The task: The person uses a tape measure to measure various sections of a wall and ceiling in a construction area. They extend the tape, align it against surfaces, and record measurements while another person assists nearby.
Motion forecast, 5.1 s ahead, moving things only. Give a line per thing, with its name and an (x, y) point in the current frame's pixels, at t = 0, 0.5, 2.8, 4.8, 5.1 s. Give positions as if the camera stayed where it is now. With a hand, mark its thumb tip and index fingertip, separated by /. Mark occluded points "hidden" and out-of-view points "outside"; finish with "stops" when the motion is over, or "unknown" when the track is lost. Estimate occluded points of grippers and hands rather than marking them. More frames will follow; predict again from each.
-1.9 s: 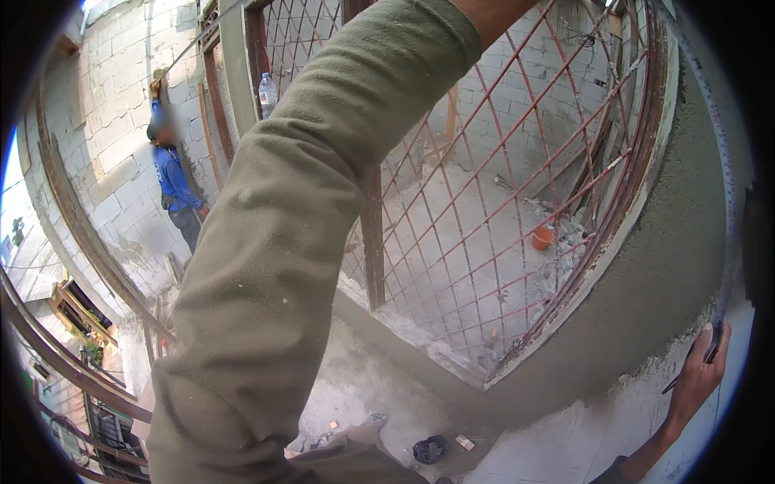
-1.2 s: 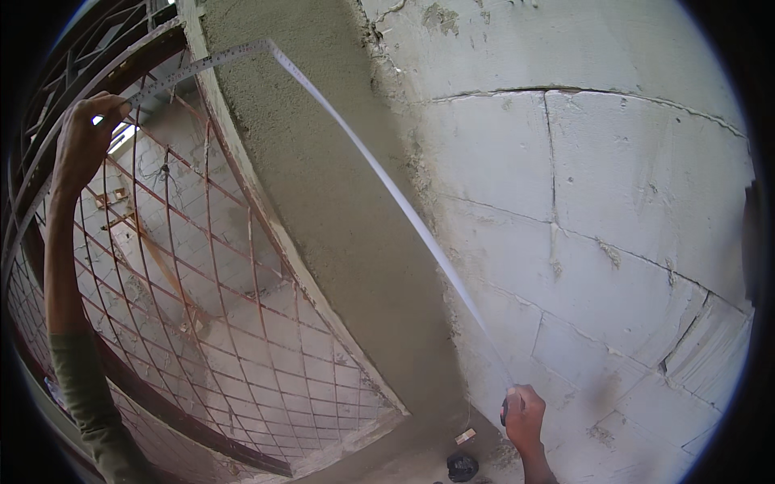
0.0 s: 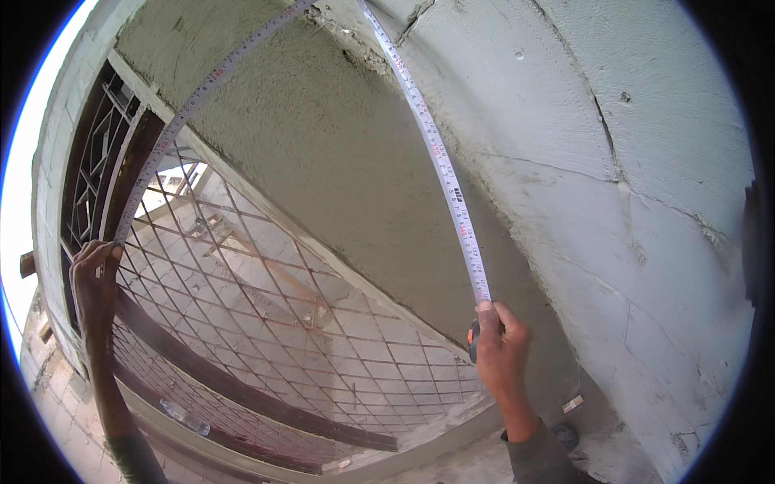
black and orange tape measure: (477, 338) (481, 324) outside outside outside
right hand: (486, 306)/(479, 328) (483, 299)/(477, 313) outside unknown

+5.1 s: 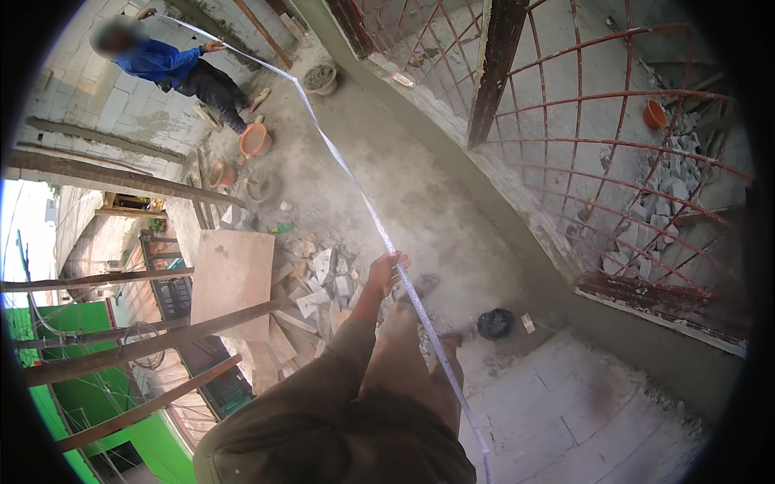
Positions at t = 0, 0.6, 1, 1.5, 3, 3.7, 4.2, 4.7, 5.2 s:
black and orange tape measure: (397, 266) (418, 293) (411, 278) (407, 280) outside outside outside (454, 329) outside
left hand: (394, 254)/(400, 253) (415, 280)/(420, 279) (413, 283)/(420, 281) (408, 281)/(416, 281) (408, 273)/(408, 277) (466, 335)/(465, 342) (435, 294)/(438, 293) (450, 314)/(454, 314) (469, 328)/(471, 329)

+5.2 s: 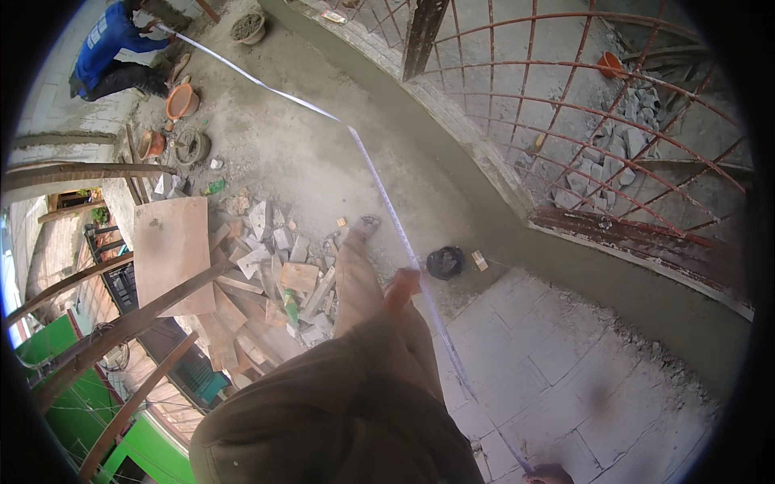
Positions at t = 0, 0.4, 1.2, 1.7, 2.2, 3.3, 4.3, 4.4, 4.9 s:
black and orange tape measure: (530, 474) (530, 478) (486, 350) (472, 340) (453, 344) (454, 348) (436, 464) outside (376, 431)
thin dark marking pencil: hidden hidden hidden hidden (469, 330) (458, 337) (437, 461) outside (405, 422)
left hand: (416, 270)/(418, 270) (425, 272)/(429, 273) (445, 290)/(442, 293) (429, 277)/(430, 277) (434, 313)/(440, 323) (445, 333)/(445, 339) (435, 312)/(433, 307) (435, 305)/(434, 300) (431, 290)/(428, 285)
right hand: (529, 475)/(533, 473) (526, 481)/(528, 480) (476, 357)/(482, 356) (463, 346)/(477, 332) (448, 348)/(459, 340) (451, 354)/(462, 350) (426, 465)/(426, 464) outside (358, 436)/(349, 435)

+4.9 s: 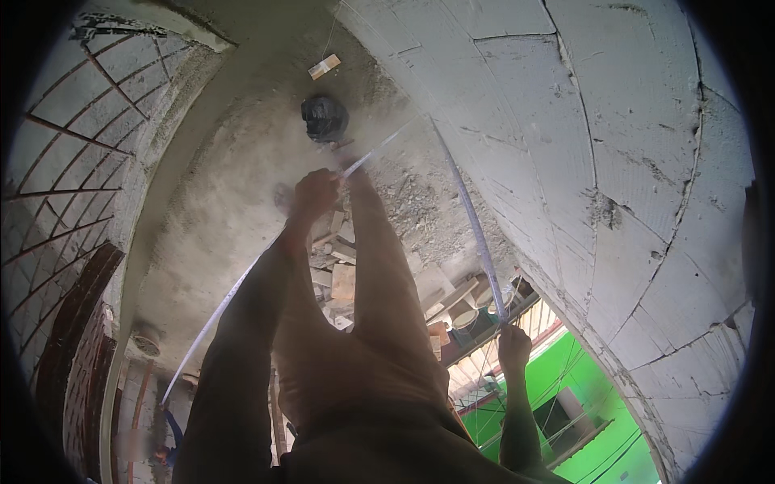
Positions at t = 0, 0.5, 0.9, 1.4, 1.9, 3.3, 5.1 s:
black and orange tape measure: (505, 325) (434, 217) (425, 198) (425, 191) (435, 198) (440, 181) hidden
thin dark marking pencil: (522, 259) (444, 214) (437, 192) (440, 185) (448, 191) (454, 174) hidden
left hand: (341, 179)/(335, 180) (313, 147)/(307, 148) (308, 142)/(300, 143) (305, 141)/(297, 141) (307, 143)/(299, 144) (302, 136)/(292, 136) unknown
right hand: (508, 328)/(504, 333) (436, 216)/(431, 223) (430, 195)/(424, 200) (433, 188)/(427, 194) (439, 194)/(435, 202) (447, 181)/(443, 190) unknown

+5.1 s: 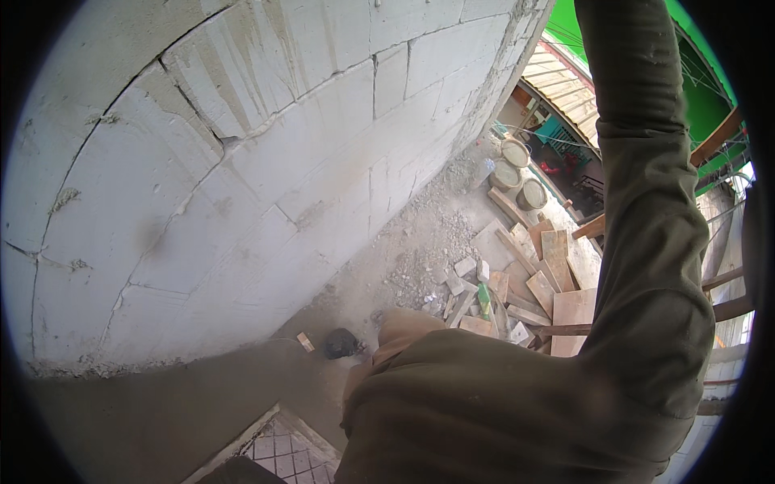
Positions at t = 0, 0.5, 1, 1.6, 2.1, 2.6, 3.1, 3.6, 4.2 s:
black and orange tape measure: hidden (596, 148) (527, 244) (410, 259) (380, 267) (400, 253) (382, 225) (374, 217) (412, 168)

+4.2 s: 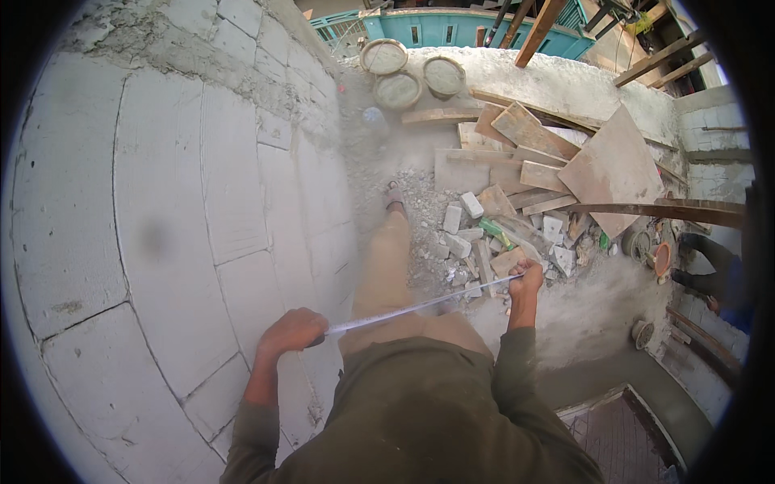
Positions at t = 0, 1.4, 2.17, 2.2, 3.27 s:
black and orange tape measure: (317, 336) (309, 158) (338, 2) outside hidden
left hand: (323, 333)/(314, 337) (320, 154)/(335, 167) outside outside unknown
right hand: (529, 259)/(527, 259) (680, 128)/(676, 129) (685, 90)/(682, 88) (692, 92)/(689, 91) unknown

